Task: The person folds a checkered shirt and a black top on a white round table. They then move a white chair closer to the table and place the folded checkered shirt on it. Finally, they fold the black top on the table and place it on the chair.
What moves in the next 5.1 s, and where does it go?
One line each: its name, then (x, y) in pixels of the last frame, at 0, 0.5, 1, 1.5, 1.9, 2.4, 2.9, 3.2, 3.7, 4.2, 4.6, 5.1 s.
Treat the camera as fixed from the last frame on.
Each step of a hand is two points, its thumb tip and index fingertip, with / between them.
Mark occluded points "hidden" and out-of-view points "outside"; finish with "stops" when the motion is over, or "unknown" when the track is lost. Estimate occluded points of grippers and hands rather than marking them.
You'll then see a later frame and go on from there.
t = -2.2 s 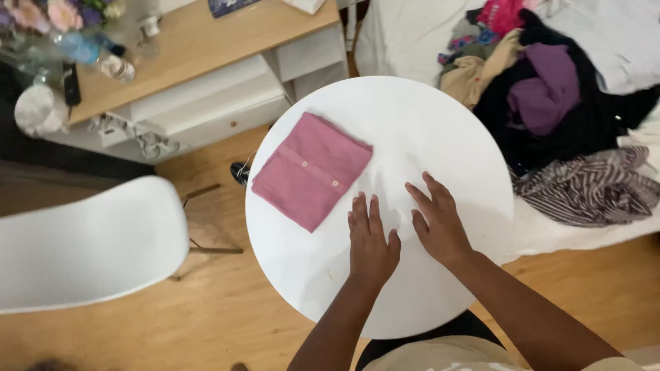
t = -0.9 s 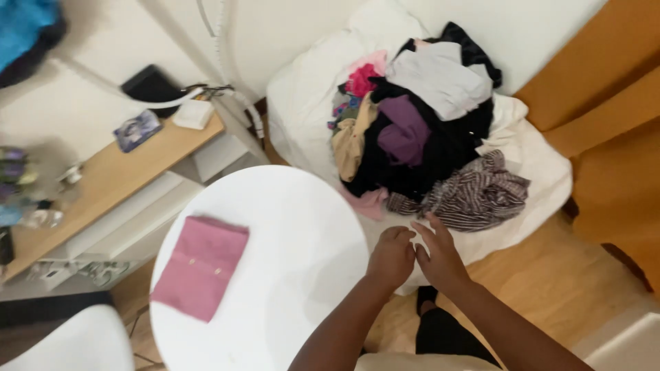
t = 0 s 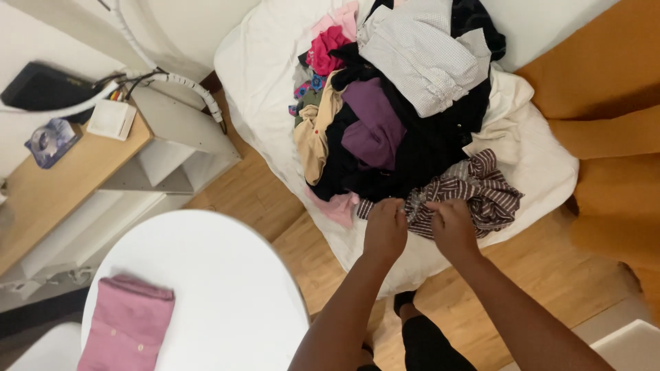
white checkered shirt: (421, 54) (421, 54) (421, 54) (421, 103) (408, 158) (345, 207) (259, 253) (234, 275) (224, 329) outside (183, 354) (146, 321)
left hand: (402, 211)/(401, 202) (427, 137)/(421, 124) (434, 111)/(428, 99) (406, 156)/(408, 144) (388, 212)/(389, 200) (325, 245)/(311, 229) (231, 313)/(208, 282) outside/(149, 356) outside outside outside outside
right hand: (436, 214)/(431, 207) (444, 150)/(444, 144) (439, 119)/(438, 111) (415, 176)/(417, 170) (403, 214)/(401, 210) (358, 226)/(357, 219) (290, 328)/(284, 315) (231, 355)/(193, 339) outside outside (224, 344)/(219, 308) (242, 363)/(186, 351)

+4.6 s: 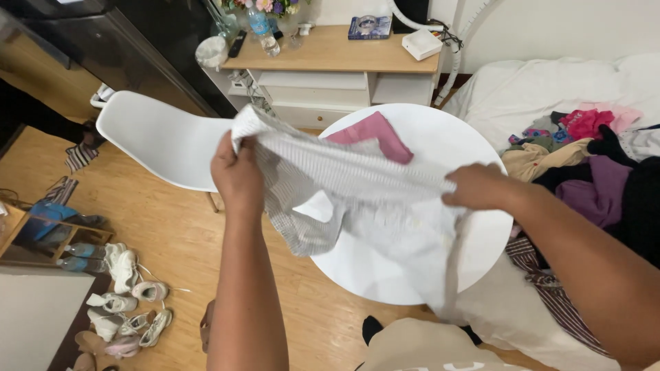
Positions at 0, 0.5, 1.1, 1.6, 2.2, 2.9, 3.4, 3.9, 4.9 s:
white checkered shirt: (366, 196) (386, 150) (387, 199) (381, 200) (393, 209) (397, 194) stops
left hand: (251, 139)/(254, 126) (237, 198)/(246, 195) (338, 251)/(336, 234) (362, 287)/(368, 283) (342, 283)/(348, 276) (325, 255)/(329, 248) (297, 248)/(301, 247) (285, 241)/(283, 241) (388, 237)/(390, 220)
right hand: (448, 202)/(450, 183) (483, 215)/(470, 177) (424, 256)/(413, 240) (414, 261)/(404, 256) (502, 303)/(481, 282) (499, 245)/(495, 239) (492, 221)/(490, 223) (494, 226)/(495, 228) (488, 219)/(494, 221)

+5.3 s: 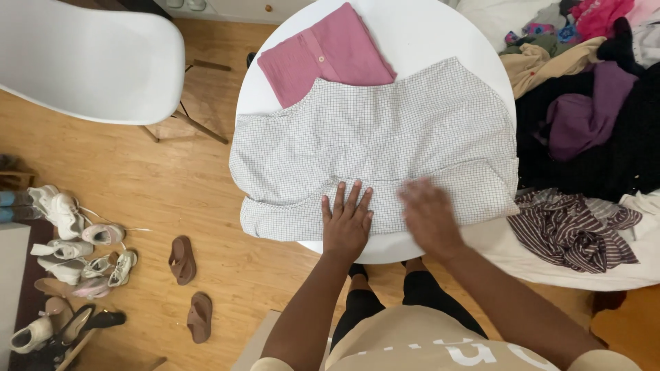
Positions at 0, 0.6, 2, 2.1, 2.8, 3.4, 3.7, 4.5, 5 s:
white checkered shirt: (376, 153) (386, 159) (386, 159) (386, 159) (381, 145) (380, 147) (377, 149) (393, 191) (377, 183)
left hand: (371, 214)/(369, 189) (337, 221)/(333, 198) (313, 225)/(303, 200) (313, 227)/(301, 200) (314, 124)/(303, 102) (335, 130)/(301, 89) (328, 120)/(325, 127) (344, 218)/(344, 207) (367, 207)/(373, 186)
right hand: (405, 214)/(400, 190) (421, 221)/(425, 192) (428, 209)/(431, 181) (431, 209)/(432, 182) (469, 92)/(463, 82) (440, 104)/(470, 69) (449, 99)/(453, 78) (507, 184)/(495, 169) (402, 194)/(390, 180)

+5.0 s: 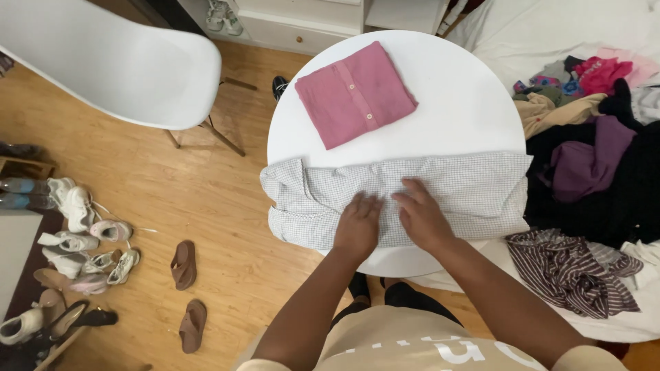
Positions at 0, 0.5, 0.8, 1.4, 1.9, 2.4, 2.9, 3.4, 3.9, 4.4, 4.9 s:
white checkered shirt: (394, 198) (394, 198) (394, 198) (368, 163) (364, 178) (368, 178) (351, 178) (375, 184) (375, 184) (375, 184) (383, 189)
left hand: (372, 219)/(379, 201) (348, 205)/(339, 186) (305, 197)/(290, 187) (281, 173)/(279, 176) (267, 178)/(269, 180) (267, 176)/(277, 188) (233, 161)/(216, 154) (347, 210)/(347, 176) (343, 198)/(342, 185) (348, 190)/(336, 161) (380, 204)/(375, 177)
right hand: (405, 210)/(396, 196) (386, 218)/(386, 187) (410, 195)/(403, 165) (355, 189)/(354, 169) (352, 186)/(353, 170) (342, 185)/(368, 157) (344, 185)/(363, 160) (369, 195)/(373, 176) (380, 186)/(396, 171) (420, 186)/(433, 166) (446, 187)/(476, 179)

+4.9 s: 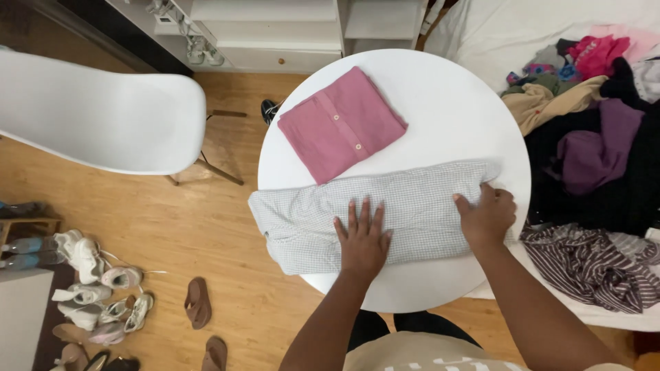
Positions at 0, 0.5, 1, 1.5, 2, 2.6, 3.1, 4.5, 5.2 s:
white checkered shirt: (387, 216) (394, 216) (379, 222) (356, 219) (354, 221) (354, 221) (374, 224) (381, 237) (381, 237)
left hand: (387, 231)/(377, 203) (418, 231)/(409, 203) (387, 196)/(396, 197) (376, 209)/(370, 205) (359, 226)/(343, 208) (386, 222)/(369, 197) (407, 223)/(392, 199) (382, 238)/(364, 214) (378, 238)/(362, 216)
right hand: (455, 200)/(485, 187) (489, 197)/(498, 186) (454, 209)/(473, 171) (422, 227)/(417, 210) (409, 235)/(410, 206) (403, 226)/(401, 202) (450, 209)/(463, 188) (387, 229)/(379, 207) (386, 227)/(380, 205)

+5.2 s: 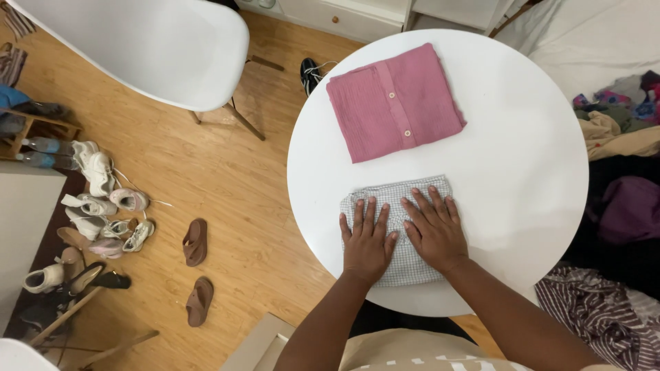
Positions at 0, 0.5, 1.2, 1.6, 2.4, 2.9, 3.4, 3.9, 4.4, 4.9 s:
white checkered shirt: (400, 231) (406, 232) (395, 222) (388, 169) (381, 101) stops
left hand: (394, 233)/(383, 206) (373, 226)/(348, 229) (350, 214)/(348, 212) (337, 166)/(345, 162) (348, 120)/(328, 91) (371, 139)/(360, 110) (376, 154)/(367, 121) (427, 199)/(417, 160) (498, 254)/(503, 211) (535, 308)/(563, 268)
right hand: (406, 225)/(405, 200) (443, 210)/(456, 199) (432, 209)/(433, 190) (428, 163)/(431, 137) (406, 110)/(415, 85) (375, 121)/(388, 97) (387, 144)/(404, 113) (438, 200)/(464, 169) (511, 250)/(550, 224) (555, 317)/(619, 312)

